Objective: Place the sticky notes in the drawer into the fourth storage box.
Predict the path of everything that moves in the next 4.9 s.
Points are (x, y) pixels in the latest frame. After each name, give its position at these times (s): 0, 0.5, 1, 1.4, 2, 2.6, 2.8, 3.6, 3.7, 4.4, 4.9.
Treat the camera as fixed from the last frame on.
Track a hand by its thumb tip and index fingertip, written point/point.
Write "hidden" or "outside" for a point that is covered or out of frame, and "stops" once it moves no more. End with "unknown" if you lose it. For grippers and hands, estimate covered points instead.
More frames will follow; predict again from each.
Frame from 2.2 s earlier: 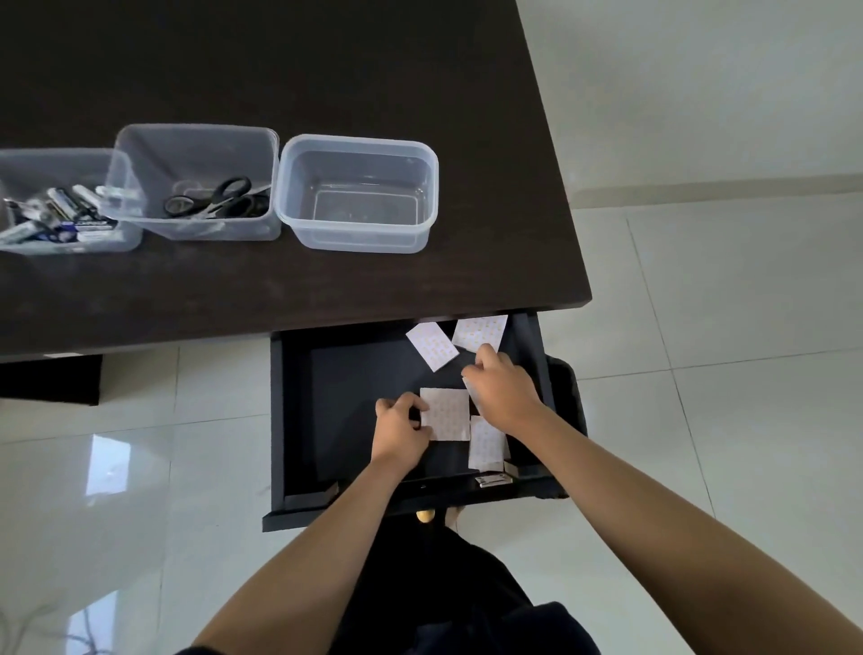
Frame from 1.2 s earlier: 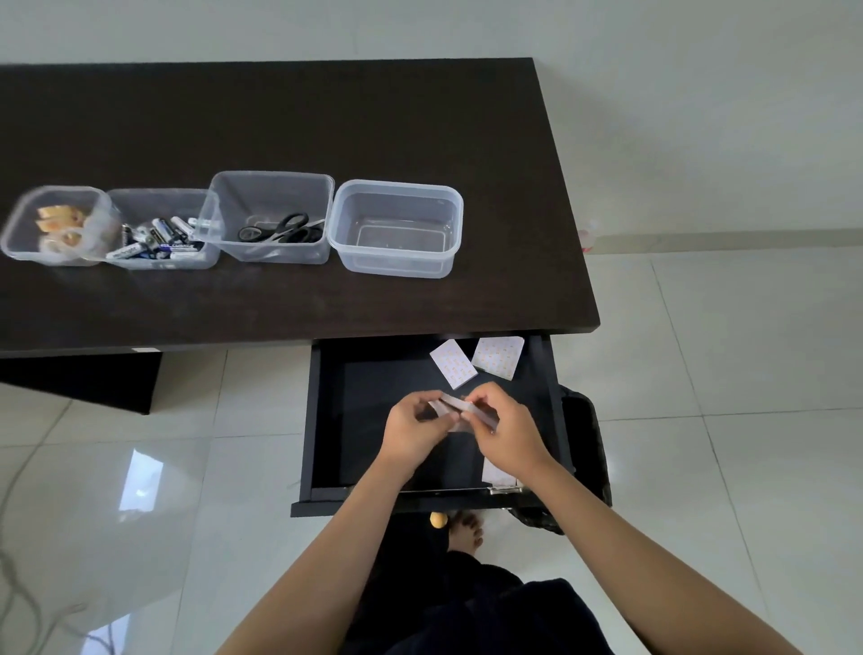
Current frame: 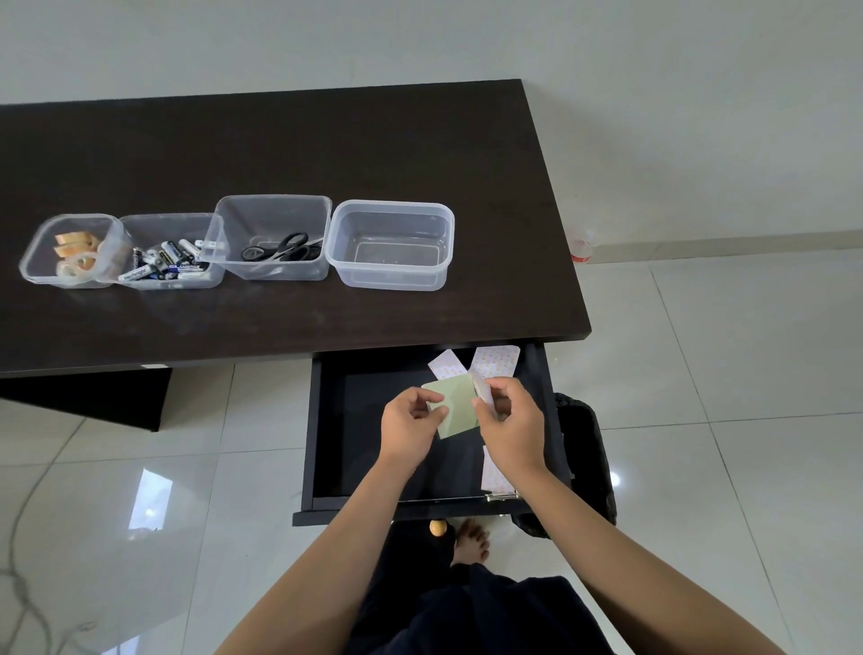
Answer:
light green square sticky note pad: (452, 405) (450, 406) (443, 396) (446, 398) (433, 391) (433, 387) (421, 401) (421, 407) (420, 407) (442, 444) (421, 450)
pale yellow square sticky note pad: (483, 393) (472, 411) (475, 394) (494, 385) (465, 408) (451, 422) (456, 407) (452, 402) (450, 402) (450, 413) (421, 421)
left hand: (445, 409)/(442, 403) (448, 409)/(444, 395) (445, 400)/(433, 389) (433, 417)/(433, 384) (429, 416)/(431, 381) (413, 417)/(420, 377) (416, 423)/(425, 385) (418, 428)/(426, 385) (416, 428)/(424, 386) (435, 421)/(431, 392) (407, 430)/(401, 403)
right hand: (477, 401)/(482, 388) (472, 409)/(469, 390) (487, 398)/(515, 383) (514, 380)/(518, 355) (487, 387)/(484, 376) (469, 395)/(467, 393) (477, 387)/(478, 384) (473, 382)/(476, 375) (472, 382)/(473, 373) (471, 392)/(472, 376) (480, 402)/(486, 372)

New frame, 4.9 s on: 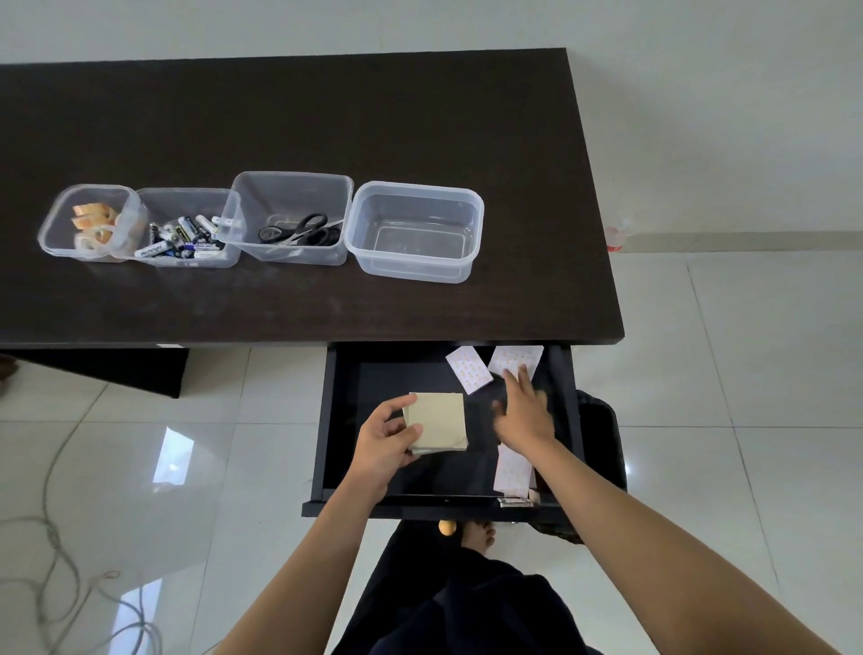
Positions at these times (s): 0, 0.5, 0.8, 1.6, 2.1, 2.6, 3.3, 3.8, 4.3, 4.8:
green square sticky note pad: (515, 361) (500, 405) (499, 410) (478, 439) (475, 429) (467, 426) (431, 447) (429, 453) (443, 451) (425, 435)
pink sticky note pad: (512, 469) (512, 469) (512, 469) (512, 469) (512, 469) (511, 468) (510, 467) (511, 457) (464, 425) (457, 427)
left hand: (421, 428)/(417, 399) (422, 434)/(418, 407) (415, 440)/(409, 414) (443, 429)/(447, 403) (440, 427)/(448, 400) (445, 415)/(448, 395) (413, 455)/(414, 423) (410, 459)/(412, 428) (429, 451)/(430, 417) (437, 445)/(433, 397)
right hand: (498, 401)/(506, 370) (502, 418)/(517, 379) (497, 427)/(522, 383) (467, 463)/(471, 439) (466, 457)/(476, 418) (456, 451)/(466, 414) (502, 477)/(505, 436) (505, 451)/(507, 443) (473, 441)/(462, 432) (469, 422)/(496, 379)

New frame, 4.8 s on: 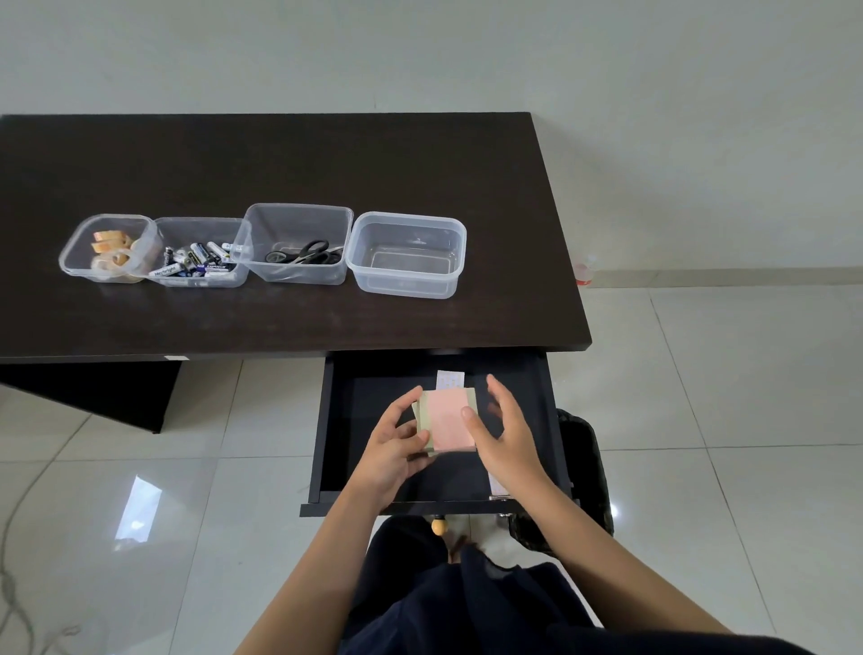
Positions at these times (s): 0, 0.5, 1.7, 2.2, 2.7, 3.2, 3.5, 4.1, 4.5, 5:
green square sticky note pad: (422, 416) (481, 421) (484, 417) (481, 403) (494, 410) (486, 415) (456, 424) (446, 443) (449, 442) (442, 438)
pink sticky note pad: (449, 419) (458, 428) (461, 421) (459, 413) (461, 411) (455, 417) (429, 426) (419, 447) (423, 445) (410, 425)
purple sticky note pad: (496, 485) (496, 485) (496, 485) (496, 485) (496, 485) (496, 485) (496, 485) (504, 475) (492, 416) (441, 401)
left hand: (430, 437)/(427, 393) (440, 435)/(428, 401) (450, 424)/(429, 403) (441, 428)/(434, 397) (446, 420)/(450, 393) (451, 437)/(448, 393) (425, 445)/(421, 406) (415, 466)/(408, 426) (416, 465)/(413, 425) (406, 439)/(406, 400)
right hand: (459, 412)/(483, 377) (462, 420)/(491, 385) (466, 408)/(486, 380) (481, 407)/(481, 373) (478, 407)/(475, 379) (470, 413)/(466, 382) (488, 417)/(492, 395) (506, 463)/(499, 457) (498, 418)/(492, 403) (457, 402)/(468, 409)

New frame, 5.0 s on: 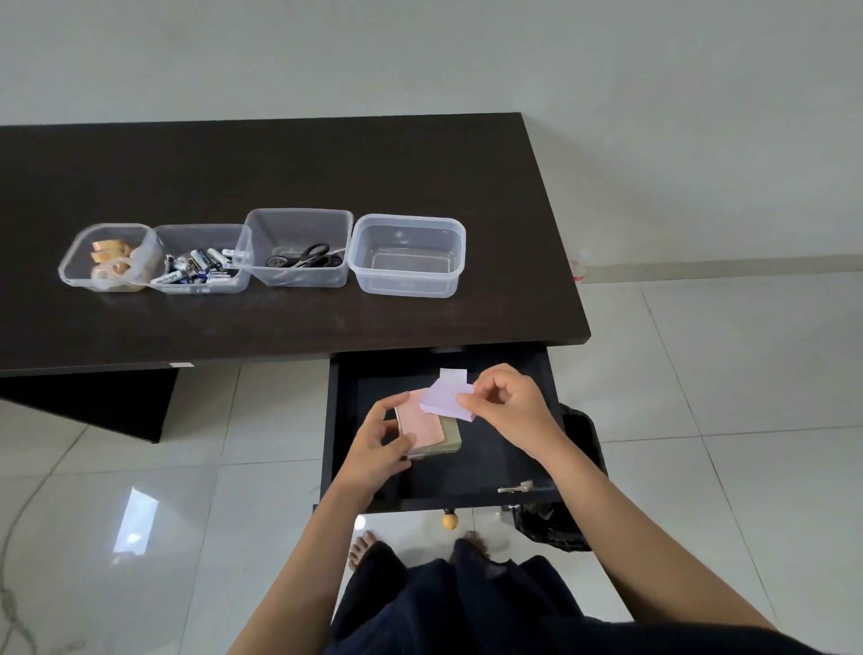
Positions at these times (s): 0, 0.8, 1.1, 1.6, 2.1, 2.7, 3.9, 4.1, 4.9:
green square sticky note pad: (449, 434) (411, 449) (404, 442) (407, 411) (392, 409) (399, 414) (386, 419) (384, 434) (386, 400)
pink sticky note pad: (418, 423) (376, 417) (368, 408) (358, 404) (344, 406) (371, 433) (362, 435) (363, 437) hidden
purple sticky note pad: (449, 397) (399, 407) (385, 398) (368, 404) (349, 407) (368, 397) (358, 401) (357, 402) (339, 423)
purple sticky note pad: (453, 375) (453, 375) (453, 375) (453, 375) (453, 375) (453, 375) (434, 392) (401, 390) (365, 394)
left hand: (414, 437)/(412, 398) (386, 433)/(388, 391) (375, 424)/(376, 379) (367, 424)/(360, 366) (350, 401)/(356, 373) (366, 404)/(356, 395) (354, 409)/(349, 398) (355, 407)/(349, 398) (344, 404)/(342, 393)
right hand: (463, 398)/(474, 404) (413, 384)/(424, 375) (401, 381)/(426, 359) (389, 400)/(403, 378) (370, 406)/(383, 380) (441, 391)/(443, 384) (447, 398)/(446, 392) (416, 400)/(414, 387) (374, 389)/(397, 361)

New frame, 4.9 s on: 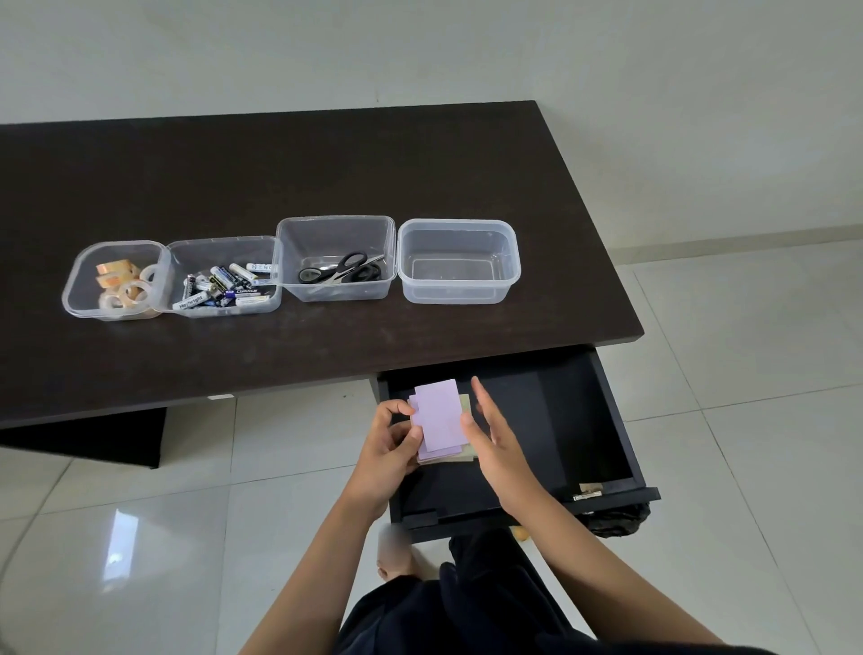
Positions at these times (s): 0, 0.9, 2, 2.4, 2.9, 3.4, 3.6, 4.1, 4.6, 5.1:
green square sticky note pad: (467, 420) (468, 410) (447, 418) (452, 414) (488, 300) (466, 225) (445, 234) (437, 260) (442, 251) (441, 270)
purple sticky note pad: (441, 415) (440, 417) (418, 415) (422, 409) (458, 287) (437, 226) (418, 241) (414, 256) stops
left hand: (419, 427)/(418, 416) (423, 410)/(424, 382) (416, 429)/(398, 378) (414, 430)/(419, 394) (448, 306)/(449, 268) (418, 276)/(404, 247) (413, 284)/(403, 253) stops
right hand: (456, 410)/(468, 376) (452, 423)/(453, 391) (425, 427)/(435, 391) (427, 421)/(444, 377) (461, 287)/(463, 263) (439, 224)/(448, 204) (420, 238)/(427, 220) (413, 255)/(427, 239) (419, 252)/(446, 244) (433, 239)/(436, 248)

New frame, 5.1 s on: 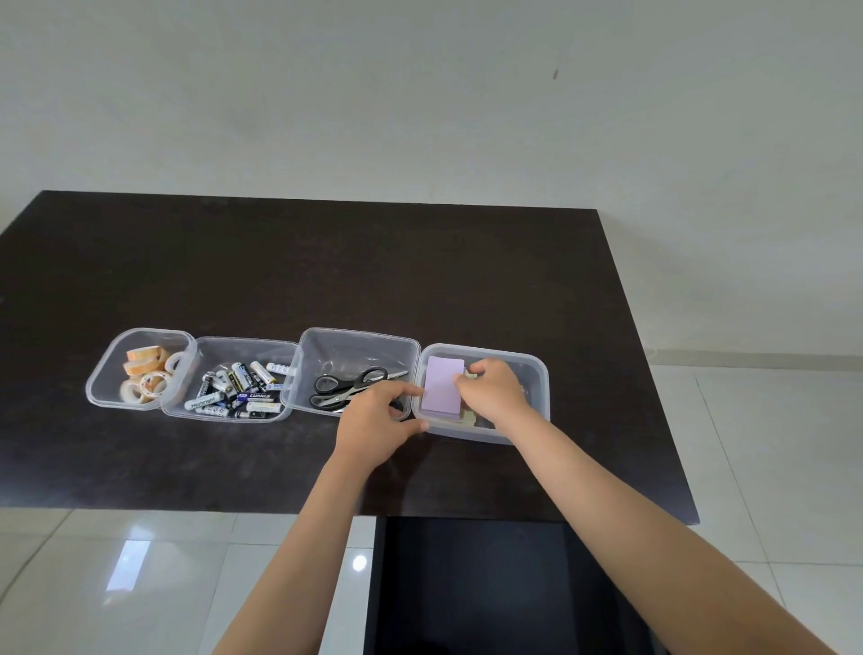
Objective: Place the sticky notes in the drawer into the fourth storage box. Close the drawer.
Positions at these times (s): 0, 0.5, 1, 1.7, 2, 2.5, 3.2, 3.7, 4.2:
black desk drawer: (502, 616) (502, 616) (502, 616) (502, 616) (502, 616) (502, 616) (512, 536) (513, 522) (510, 520)
left hand: (429, 425)/(425, 392) (428, 424)/(422, 389) (411, 506)/(407, 467) outside outside outside (392, 553)/(364, 494) (391, 523)/(368, 477) (410, 524)/(369, 478)
right hand: (461, 374)/(464, 380) (456, 378)/(464, 363) (470, 480)/(473, 457) outside outside outside (500, 563)/(573, 564) (483, 525)/(561, 529) (489, 521)/(510, 525)

